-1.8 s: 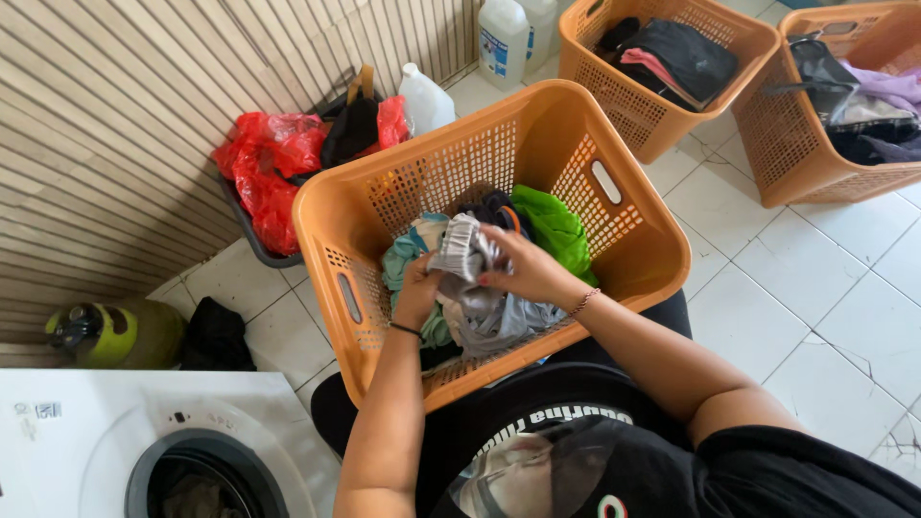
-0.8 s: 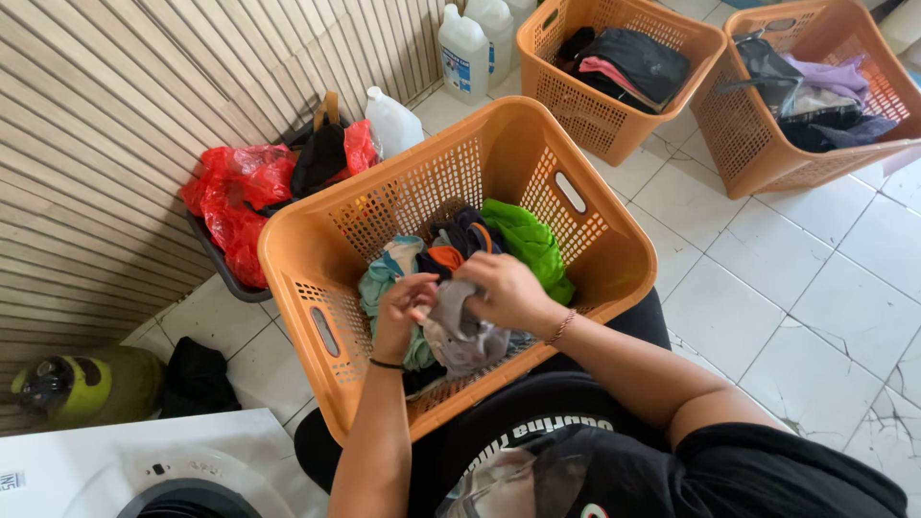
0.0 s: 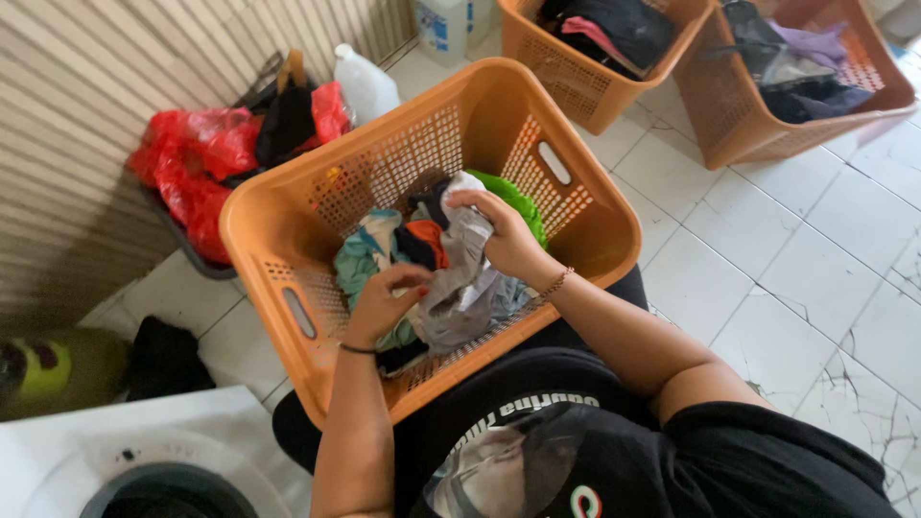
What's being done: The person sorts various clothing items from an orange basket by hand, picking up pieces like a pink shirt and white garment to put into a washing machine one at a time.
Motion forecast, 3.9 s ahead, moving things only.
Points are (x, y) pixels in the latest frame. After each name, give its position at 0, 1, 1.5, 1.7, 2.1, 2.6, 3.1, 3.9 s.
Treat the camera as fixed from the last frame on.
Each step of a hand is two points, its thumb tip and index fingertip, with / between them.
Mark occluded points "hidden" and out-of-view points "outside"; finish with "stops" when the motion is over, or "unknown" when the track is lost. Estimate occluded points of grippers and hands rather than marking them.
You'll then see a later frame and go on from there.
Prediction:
light grey garment: (460, 266) (441, 284) (453, 281) (441, 290) (440, 291) (442, 291) (432, 291) (432, 296)
left hand: (428, 293)/(426, 275) (418, 267)/(413, 234) (434, 282)/(435, 259) (401, 276)/(408, 256) (411, 276)/(414, 261) (413, 276)/(416, 263) (415, 270)/(415, 263) (427, 278)/(431, 258)
right hand: (466, 229)/(456, 206) (471, 271)/(442, 247) (475, 241)/(458, 234) (462, 271)/(452, 257) (453, 286)/(451, 268) (460, 264)/(456, 252) (441, 291)/(436, 270) (445, 295)/(441, 293)

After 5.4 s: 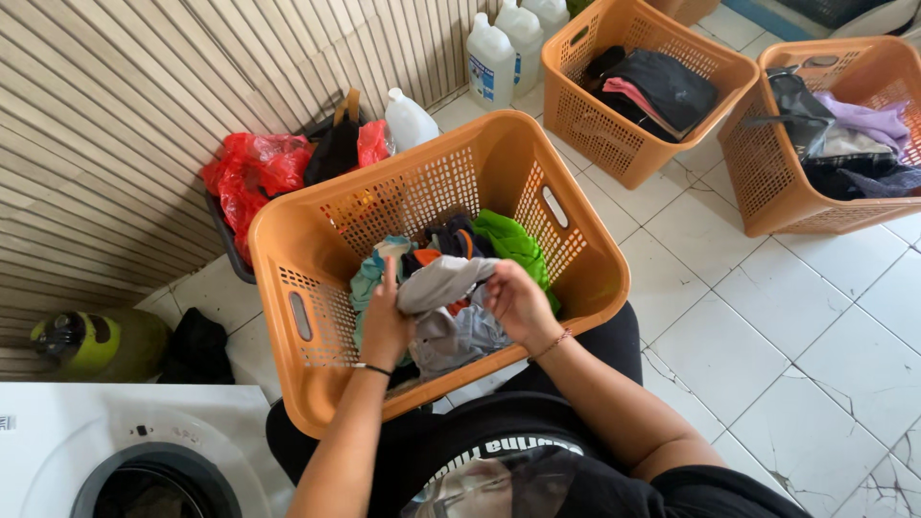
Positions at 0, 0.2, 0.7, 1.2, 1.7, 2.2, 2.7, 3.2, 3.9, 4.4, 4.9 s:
light grey garment: (443, 282) (429, 294) (427, 322) (436, 327) (446, 331) (427, 333) (452, 316) (443, 331) (441, 339) (449, 337) (455, 350)
left hand: (415, 315)/(385, 255) (403, 314)/(390, 262) (407, 321)/(406, 292) (404, 317)/(394, 288) (439, 330)/(436, 313) (406, 308)/(408, 315) (420, 320)/(409, 301) (424, 319)/(430, 309) (430, 324)/(436, 317) (430, 324)/(430, 330) (446, 356)/(455, 345)
right hand: (499, 268)/(499, 274) (509, 261)/(505, 267) (456, 324)/(448, 298) (469, 289)/(470, 305) (452, 309)/(453, 311) (448, 322)/(445, 317) (497, 279)/(492, 274) (449, 329)/(441, 308) (454, 340)/(444, 330) (463, 321)/(467, 316) (466, 324)/(469, 324)

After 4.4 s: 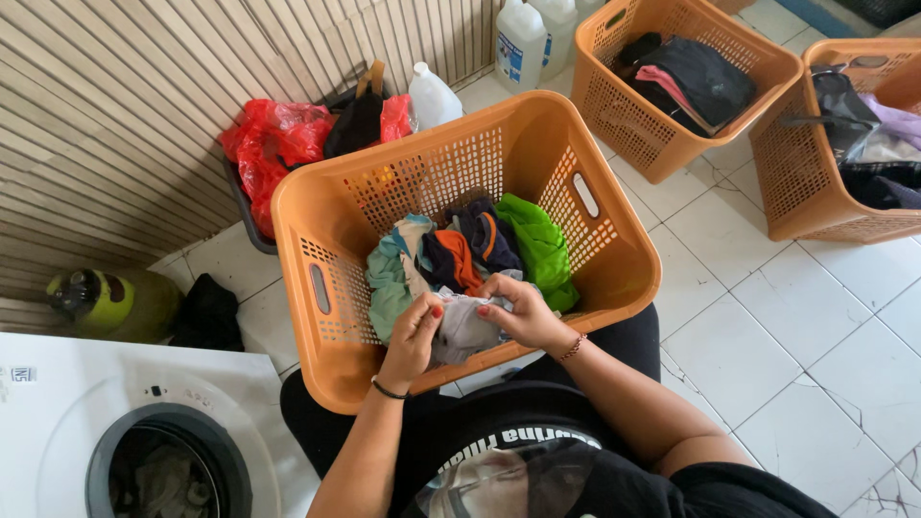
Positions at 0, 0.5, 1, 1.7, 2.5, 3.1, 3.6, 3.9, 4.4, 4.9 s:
light grey garment: (465, 325) (470, 339) (469, 349) (469, 302) (465, 314) (463, 312) (468, 296) (477, 294) (469, 308) (476, 310)
left hand: (446, 312)/(445, 317) (461, 344)/(470, 334) (456, 330)/(451, 313) (451, 319)/(442, 296) (429, 300)/(423, 310) (420, 297)/(421, 307) (410, 292)/(417, 293) (431, 295)/(428, 295) (412, 293)/(417, 299) (413, 291)/(434, 309)
right hand: (480, 310)/(484, 305) (483, 312)/(486, 313) (487, 343)/(482, 350) (508, 292)/(480, 300) (518, 273)/(490, 304) (511, 277)/(494, 296) (527, 262)/(503, 258) (534, 258)/(519, 253) (525, 288)/(505, 291) (499, 324)/(487, 289)

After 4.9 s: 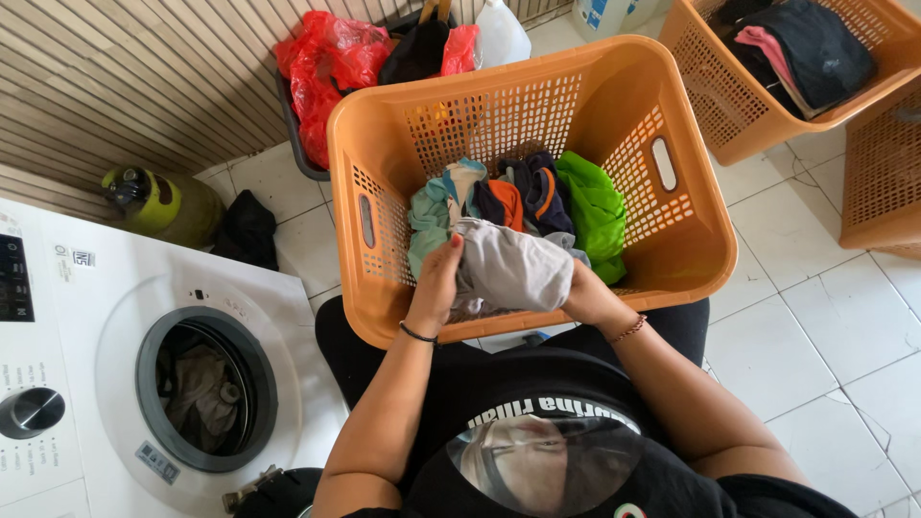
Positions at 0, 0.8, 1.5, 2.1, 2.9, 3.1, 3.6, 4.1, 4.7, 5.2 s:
light grey garment: (512, 268) (494, 251) (525, 240) (513, 263) (510, 264) (523, 263) (508, 265) (506, 260) (517, 236) (498, 260)
left hand: (452, 237)/(470, 259) (432, 220)/(438, 227) (511, 250)/(479, 232) (471, 224)/(477, 222) (483, 218)/(479, 216) (508, 244)/(480, 224) (484, 224)/(483, 233) (481, 218)/(477, 225) (520, 256)/(509, 250) (459, 230)/(470, 224)
right hand: (534, 286)/(527, 249) (635, 210)/(636, 209) (547, 216)/(539, 208) (551, 237)/(553, 217) (550, 233)/(542, 236) (564, 221)/(552, 228) (540, 246)/(542, 243) (529, 251)/(526, 249) (526, 249)/(532, 246) (534, 249)/(530, 223)

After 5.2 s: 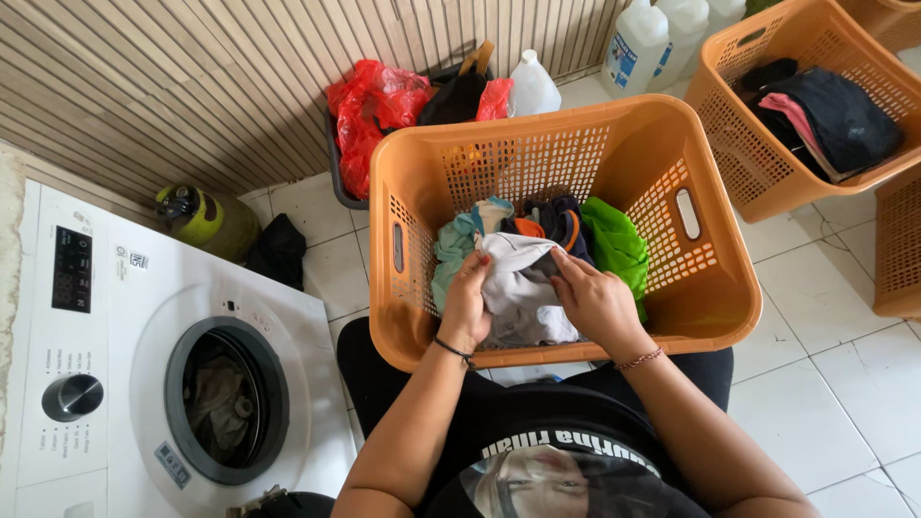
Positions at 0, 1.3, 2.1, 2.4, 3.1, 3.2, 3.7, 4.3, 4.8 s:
light grey garment: (521, 288) (514, 293) (545, 309) (532, 316) (541, 291) (548, 285) (515, 263) (523, 261) (532, 251)
left hand: (484, 258)/(494, 253) (459, 243)/(469, 251) (540, 295)/(538, 273) (527, 315)/(520, 305) (482, 281)/(479, 286) (495, 294)/(490, 294) (452, 223)/(438, 219) (542, 324)/(531, 303) (513, 304)/(515, 298)
right hand: (556, 277)/(552, 252) (570, 291)/(561, 283) (562, 294)/(557, 277) (555, 296)/(554, 282) (581, 250)/(585, 249) (577, 247)/(583, 241) (572, 277)/(576, 267) (582, 308)/(586, 293) (602, 219)/(609, 206)

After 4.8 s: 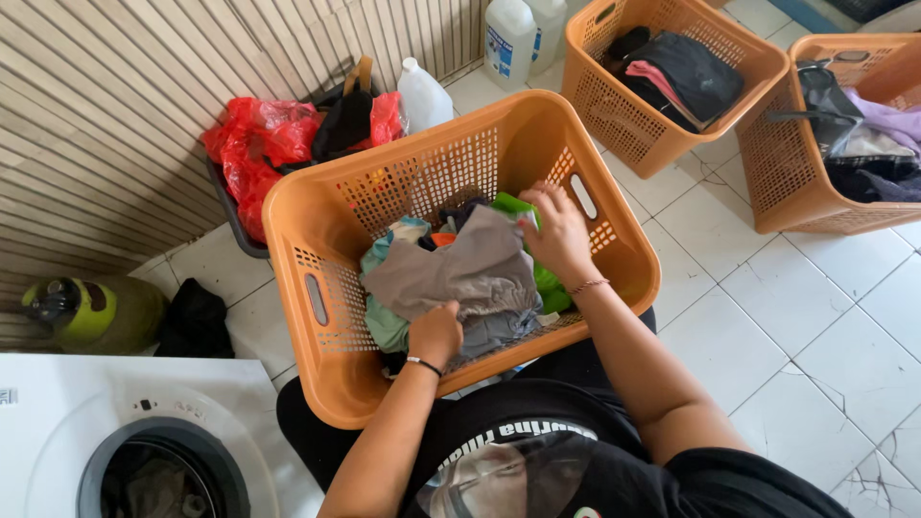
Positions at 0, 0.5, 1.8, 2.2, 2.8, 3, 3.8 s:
light grey garment: (458, 268) (469, 263) (487, 287) (558, 289) (466, 293) (420, 317) hidden
left hand: (452, 321)/(454, 315) (436, 300)/(437, 290) (499, 312)/(483, 281) (513, 331)/(501, 289) (468, 387)/(425, 315) (396, 376)/(346, 330) (242, 464)/(248, 466)
right hand: (515, 227)/(519, 213) (504, 293)/(497, 282) (505, 299)/(497, 265) (591, 278)/(580, 251) (489, 316)/(466, 276) (469, 328)/(443, 307) (432, 370)/(409, 358)

